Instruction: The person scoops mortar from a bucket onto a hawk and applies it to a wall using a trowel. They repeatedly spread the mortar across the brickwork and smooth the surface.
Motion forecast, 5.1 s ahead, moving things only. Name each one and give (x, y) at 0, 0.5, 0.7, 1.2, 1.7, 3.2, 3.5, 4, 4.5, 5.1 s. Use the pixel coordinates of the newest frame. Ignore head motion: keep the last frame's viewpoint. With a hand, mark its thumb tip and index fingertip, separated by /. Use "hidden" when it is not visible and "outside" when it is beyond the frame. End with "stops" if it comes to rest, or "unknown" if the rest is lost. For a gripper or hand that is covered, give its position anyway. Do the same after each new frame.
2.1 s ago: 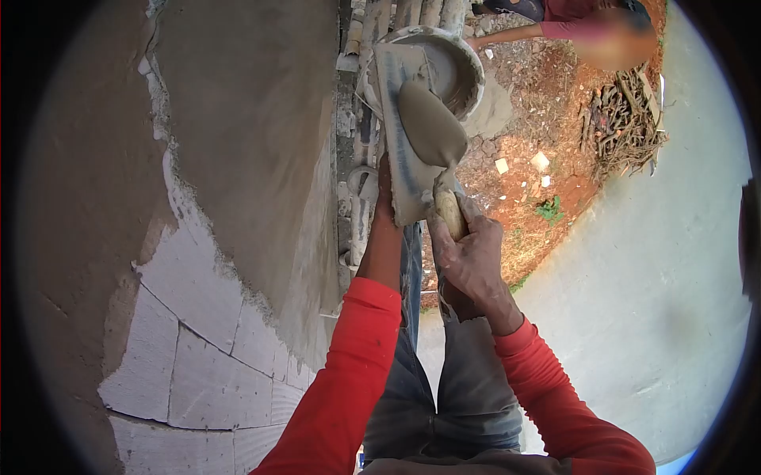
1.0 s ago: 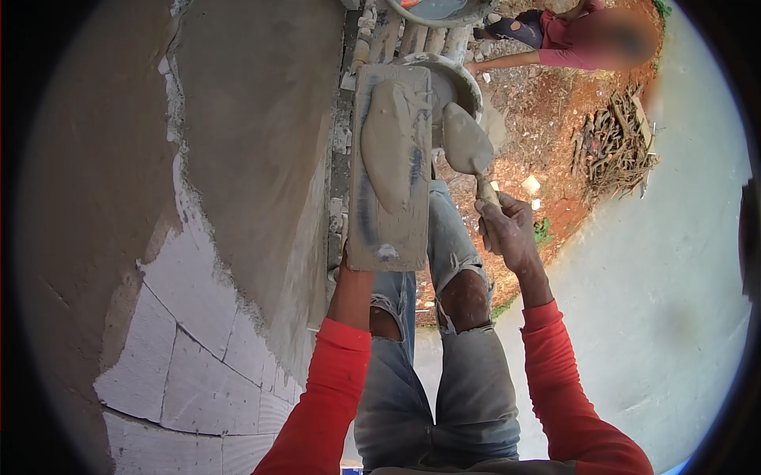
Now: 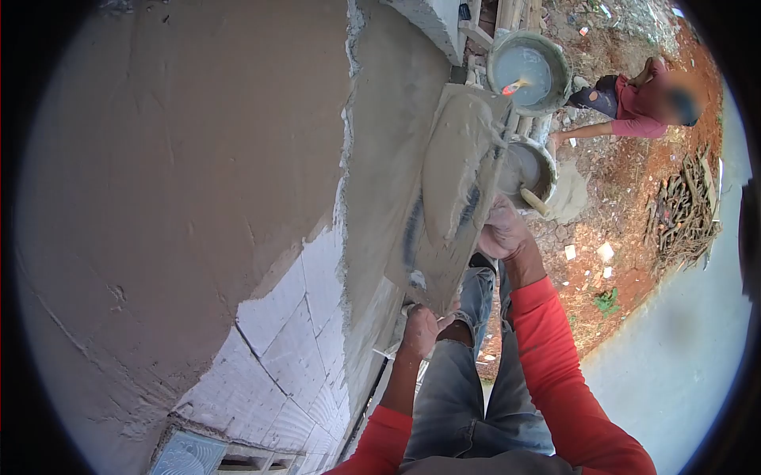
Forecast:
rectangular steel plastering float with black handle: (447, 196) (359, 86) (323, 88) (344, 74) (307, 54) (274, 62) (134, 116) (165, 101) (326, 84) (136, 248)
left hand: (430, 299)/(440, 289) (456, 307)/(438, 315) (455, 318)/(438, 318) (451, 319)/(437, 314) (445, 312)/(435, 314) (446, 305)/(431, 308) (443, 299)/(427, 304) (445, 299)/(429, 303) (441, 307)/(428, 304) (444, 305)/(431, 307)
right hand: (479, 213)/(456, 185) (365, 86)/(357, 87) (326, 97)/(325, 100) (346, 72)/(344, 81) (321, 51)/(319, 56) (283, 58)/(292, 65) (187, 105)/(188, 82) (206, 121)/(202, 95) (335, 68)/(337, 75) (190, 244)/(196, 220)

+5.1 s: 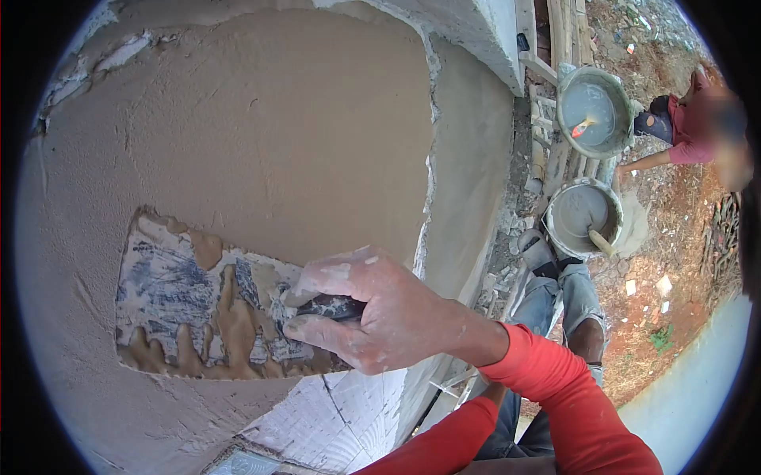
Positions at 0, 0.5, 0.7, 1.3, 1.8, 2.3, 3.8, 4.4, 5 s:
rectangular steel plastering float with black handle: (244, 309) (444, 172) (437, 162) (428, 134) (419, 116) (462, 177) (418, 153) (437, 216) (430, 203)
right hand: (306, 310)/(310, 286) (450, 161)/(458, 175) (437, 151)/(445, 168) (432, 124)/(436, 140) (423, 99)/(429, 115) (450, 175)/(451, 204) (422, 155)/(425, 174) (441, 221)/(441, 240) (439, 196)/(438, 212)

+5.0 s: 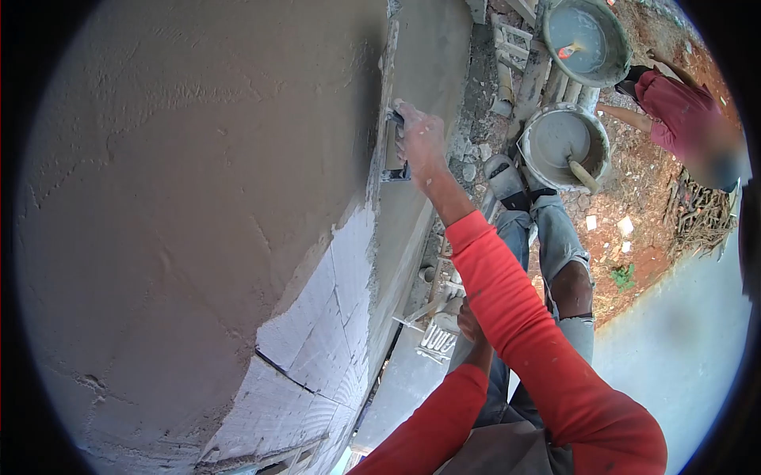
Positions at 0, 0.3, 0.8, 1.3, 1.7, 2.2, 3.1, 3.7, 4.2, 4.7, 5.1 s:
rectangular steel plastering float with black handle: (385, 116) (280, 167) (546, 229) (506, 262) (502, 251) (502, 269) (458, 338) (469, 317) (472, 317) (483, 303) (489, 277)
pointed trowel with wooden handle: (572, 164) (572, 164) (572, 164) (572, 164) (571, 164) (575, 179) (385, 213) (400, 114) (399, 162) (402, 110) (460, 107)
left hand: (494, 299)/(472, 300) (494, 289)/(470, 293) (492, 300)/(504, 287) (491, 315)/(500, 295) (490, 290)/(496, 277) (485, 305)/(492, 294) (450, 346)/(458, 339) (456, 353)/(463, 343) (459, 351)/(466, 340) (467, 344)/(475, 332) (471, 319)/(481, 303)
right hand: (397, 107)/(397, 127) (327, 172)/(347, 202) (553, 222)/(531, 222) (552, 215)/(554, 211) (567, 169)/(573, 165) (579, 212)/(587, 207) (369, 279)/(388, 266) (377, 171)/(383, 166) (379, 216)/(388, 205) (380, 168)/(392, 160) (460, 179)/(459, 158)

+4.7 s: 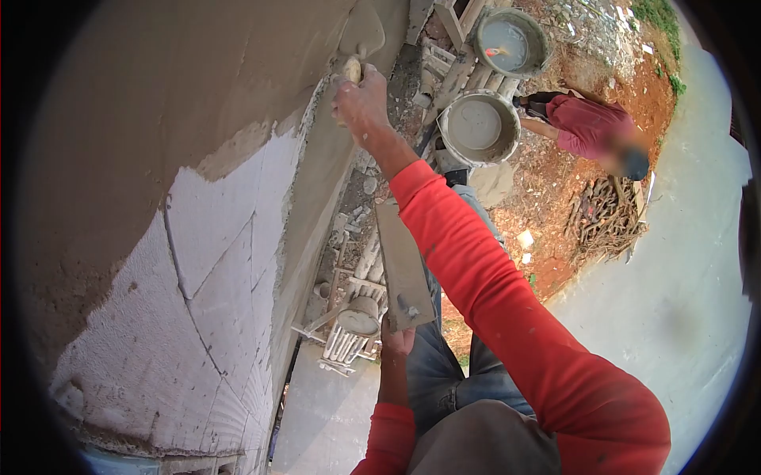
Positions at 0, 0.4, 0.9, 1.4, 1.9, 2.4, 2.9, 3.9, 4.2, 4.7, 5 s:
rectangular steel plastering float with black handle: (404, 264) (413, 225) (471, 133) (478, 145) (466, 145) (473, 160) (472, 195) (417, 215) (401, 146) (370, 54) (364, 47)
pointed trowel with wooden handle: (359, 47) (415, 41) (489, 143) (525, 147) (536, 188) (500, 140) stops
left hand: (392, 309)/(399, 297) (399, 269)/(407, 255) (447, 173)/(459, 158) (455, 178)/(469, 168) (448, 172)/(457, 163) (455, 181)/(462, 175) (448, 222)/(461, 213) (241, 399)/(236, 399) (219, 397)/(216, 409) (216, 384)/(217, 405) unknown
right hand: (335, 78)/(345, 77) (415, 74)/(412, 67) (514, 180)/(509, 154) (555, 182)/(537, 176) (545, 220)/(541, 210) (508, 167)/(509, 156) (501, 194)/(485, 194) (426, 208)/(416, 213) (408, 136)/(393, 140) (377, 44)/(371, 51) unknown

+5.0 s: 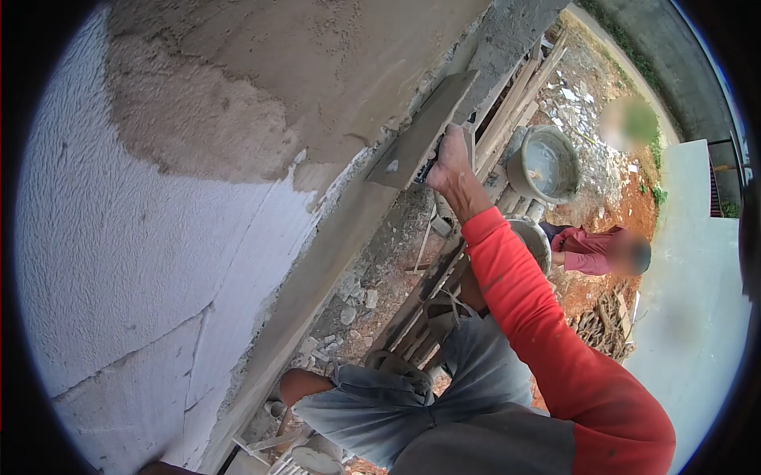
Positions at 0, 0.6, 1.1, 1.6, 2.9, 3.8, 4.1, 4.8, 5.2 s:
rectangular steel plastering float with black handle: (425, 126) (430, 83) (519, 40) (399, 38) (410, 44) (419, 124) (364, 228) (499, 146) (385, 190)

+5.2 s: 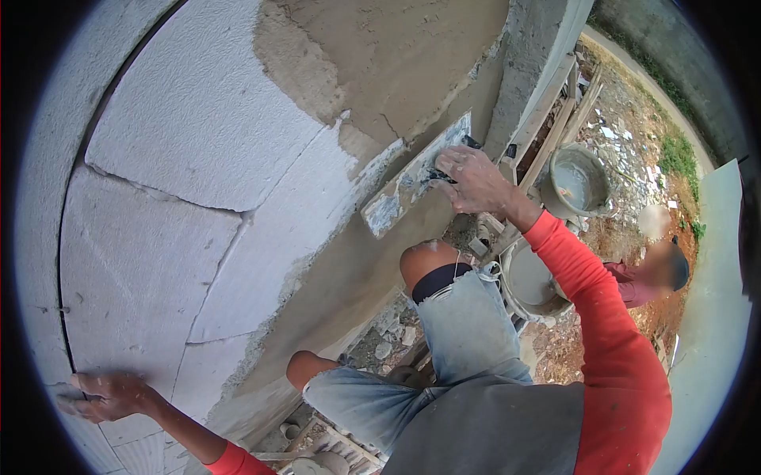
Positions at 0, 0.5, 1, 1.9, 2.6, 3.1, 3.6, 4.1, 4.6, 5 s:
rectangular steel plastering float with black handle: (416, 176) (441, 169) (543, 150) (519, 217) (476, 242) (472, 237) (503, 247) (519, 255) (518, 255) (509, 248)
pointed trowel with wooden handle: (559, 289) (559, 289) hidden hidden (553, 292) (552, 284) (561, 291) (551, 267) (546, 267) (536, 277)
right hand: (439, 183)/(442, 163) (462, 182)/(451, 165) (546, 158)/(541, 160) (543, 217)/(530, 206) (556, 297)/(564, 291) (553, 292)/(566, 285) (569, 315)/(574, 317) (570, 287)/(558, 285) (564, 287)/(548, 288) (556, 296)/(542, 300)

